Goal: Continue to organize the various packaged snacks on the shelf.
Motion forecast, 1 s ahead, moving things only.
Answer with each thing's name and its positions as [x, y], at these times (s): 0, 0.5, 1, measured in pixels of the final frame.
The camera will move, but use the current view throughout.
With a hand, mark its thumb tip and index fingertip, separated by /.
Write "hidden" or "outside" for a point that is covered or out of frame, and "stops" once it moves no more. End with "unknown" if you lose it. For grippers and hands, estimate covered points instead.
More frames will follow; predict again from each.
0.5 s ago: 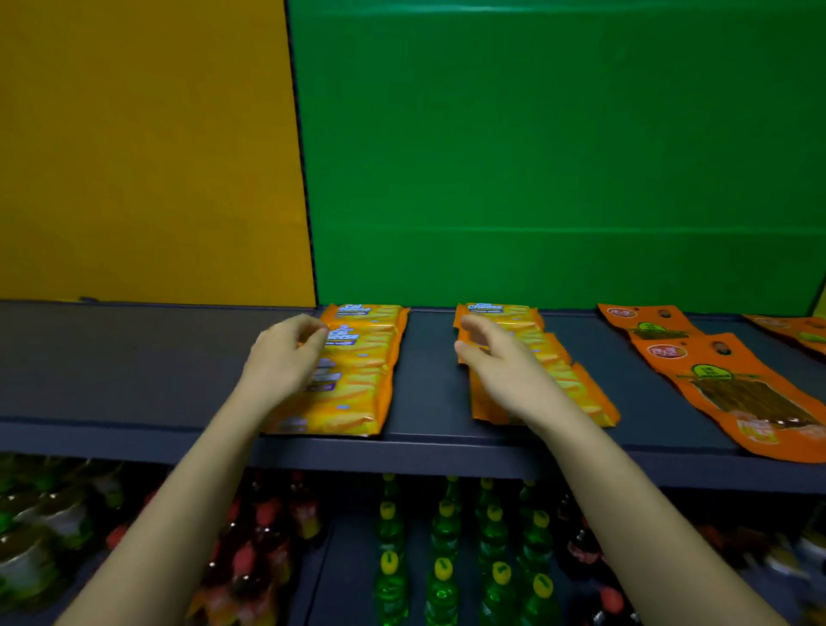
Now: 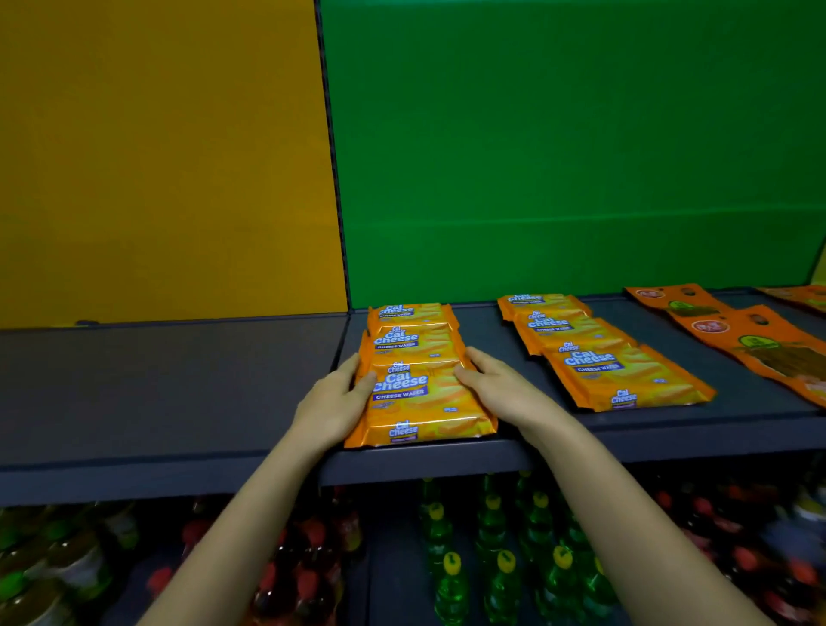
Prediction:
left hand: [374, 364]/[359, 341] [370, 325]/[348, 318] [381, 324]/[380, 323]
right hand: [453, 364]/[446, 347] [446, 334]/[471, 326] [433, 329]/[429, 325]

